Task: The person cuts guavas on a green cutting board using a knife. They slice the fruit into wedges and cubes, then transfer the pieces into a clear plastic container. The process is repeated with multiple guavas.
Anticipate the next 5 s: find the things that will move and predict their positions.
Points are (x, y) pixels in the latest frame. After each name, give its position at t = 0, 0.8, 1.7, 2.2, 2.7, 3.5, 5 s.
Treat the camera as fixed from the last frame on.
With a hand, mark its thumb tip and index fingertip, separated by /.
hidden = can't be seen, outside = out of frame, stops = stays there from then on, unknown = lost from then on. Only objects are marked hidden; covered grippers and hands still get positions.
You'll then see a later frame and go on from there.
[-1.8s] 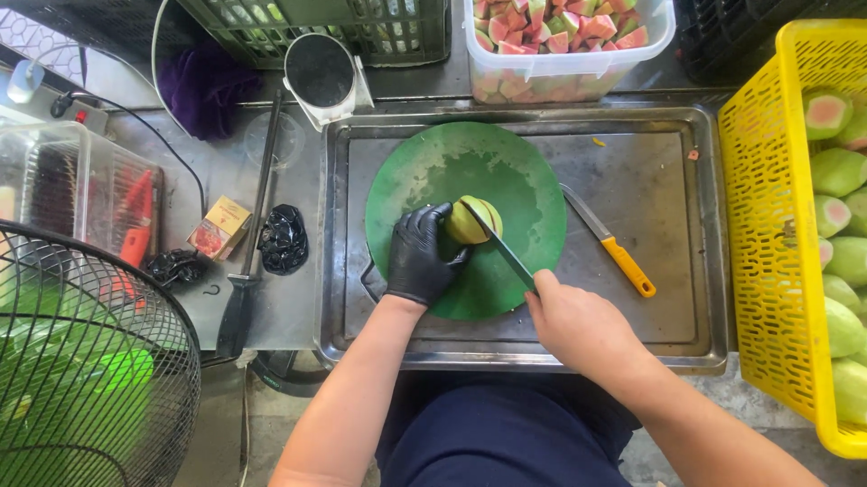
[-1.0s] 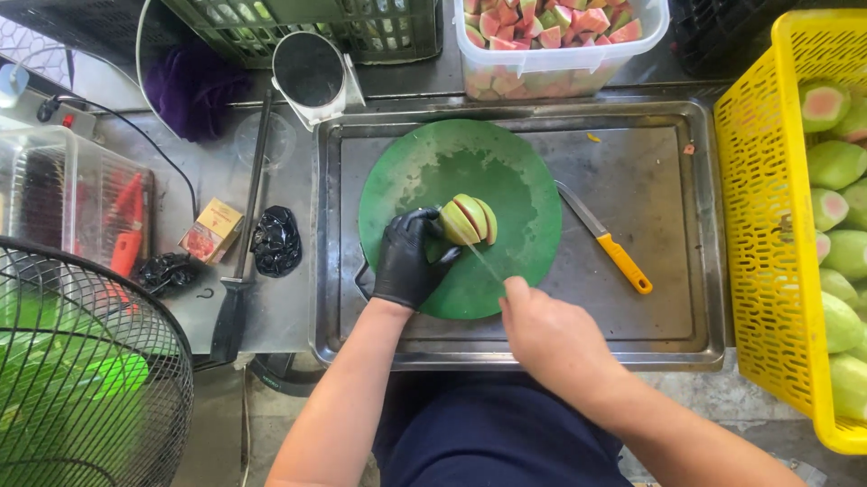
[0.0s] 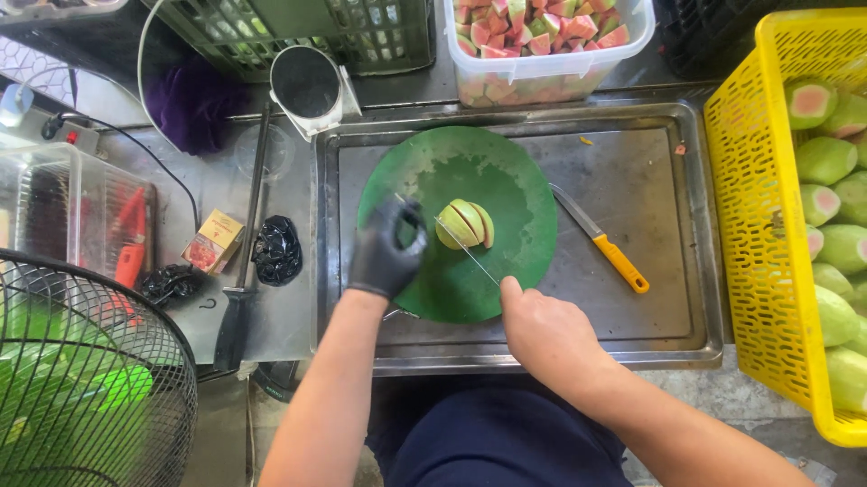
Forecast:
large black-handled kitchen knife: (480, 264) (488, 268) (463, 267) (443, 260) (440, 251) (432, 263) (567, 277)
small guava wedge: hidden hidden (416, 243) (403, 251) (415, 249) (418, 244) (362, 12)
left hand: (425, 228)/(416, 206) (498, 184)/(504, 169) (428, 257)/(398, 212) (401, 267)/(395, 246) (408, 269)/(403, 251) (407, 264)/(404, 253) (394, 30)/(369, 8)
right hand: (519, 311)/(521, 305) (512, 303)/(518, 296) (496, 309)/(510, 301) (470, 309)/(479, 293) (466, 292)/(483, 286) (457, 304)/(472, 302) (598, 332)/(600, 302)

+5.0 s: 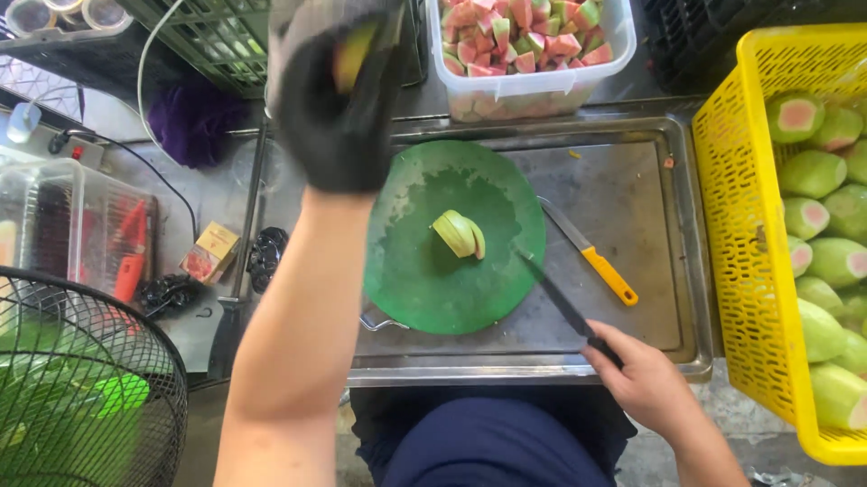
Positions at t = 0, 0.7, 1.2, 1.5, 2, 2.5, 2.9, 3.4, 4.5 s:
large black-handled kitchen knife: (561, 300) (569, 275) (511, 276) (484, 269) (488, 263) (492, 286) (461, 248) (475, 281) (458, 279)
sliced green guava with pink flesh: (459, 234) (464, 237) (455, 256) stops
left hand: (382, 72)/(359, 53) (473, 262)/(485, 240) (452, 279)/(439, 231) (452, 283)/(442, 232) (453, 285)/(442, 252) (454, 287)/(441, 257) (452, 288)/(440, 259) (449, 285)/(433, 262) (438, 289)/(431, 270)
right hand: (590, 357)/(594, 326) (584, 330)/(594, 303) (529, 326)/(524, 276) (507, 315)/(500, 273) (509, 307)/(507, 272) (520, 341)/(522, 315) (479, 294)/(490, 288) (503, 333)/(514, 323) (484, 316)/(493, 311)

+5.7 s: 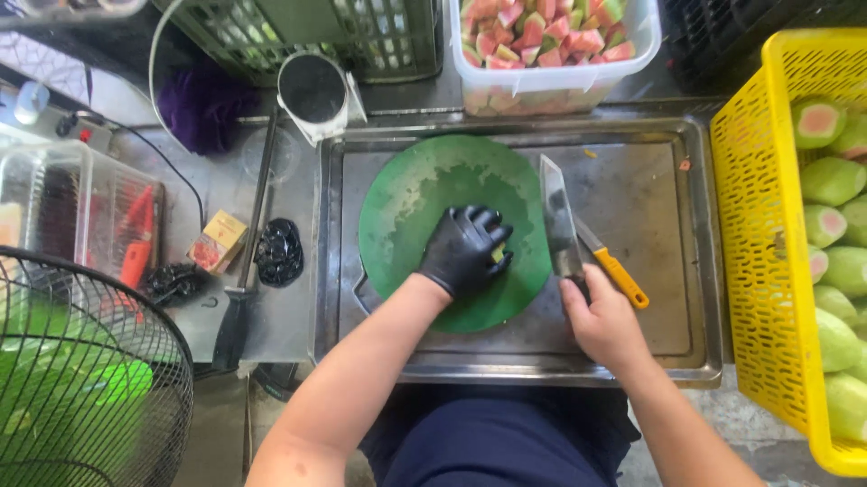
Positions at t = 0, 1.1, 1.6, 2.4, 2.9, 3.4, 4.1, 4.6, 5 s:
large black-handled kitchen knife: (561, 227) (600, 219) (595, 211) (605, 199) (603, 198) (600, 198) (615, 200) (609, 223) (591, 226)
left hand: (509, 255)/(508, 229) outside outside outside outside outside outside (563, 119)/(561, 52) (513, 260)/(504, 219)
right hand: (562, 284)/(566, 280) (568, 284)/(569, 271) (560, 281)/(562, 260) (566, 273)/(567, 261) (565, 270)/(567, 249) (564, 268)/(565, 247) (571, 267)/(569, 250) (572, 275)/(570, 255) (568, 274)/(586, 241)

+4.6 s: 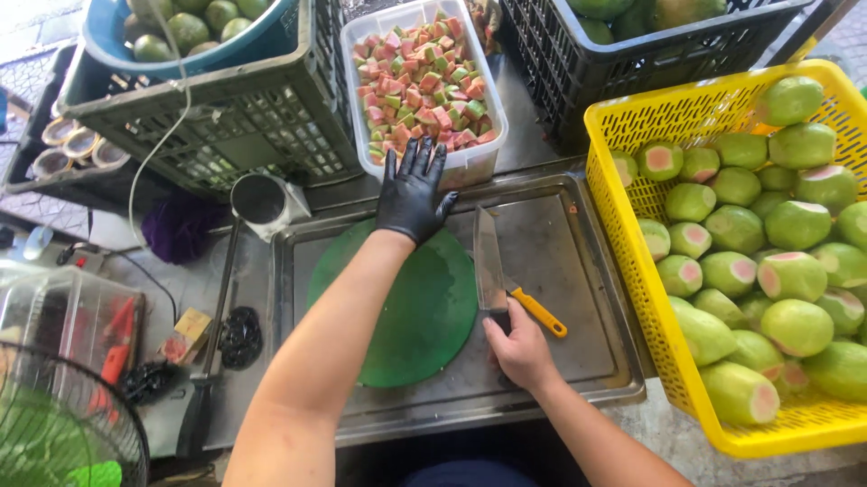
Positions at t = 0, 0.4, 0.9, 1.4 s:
large black-handled kitchen knife: (489, 271) (490, 276) (431, 293) (576, 220)
left hand: (456, 193)/(440, 144) (440, 318)/(425, 282) (427, 330)/(424, 317) (604, 349)/(624, 345)
right hand: (486, 323)/(486, 305) (488, 322)/(504, 291) (451, 349)/(459, 301) outside

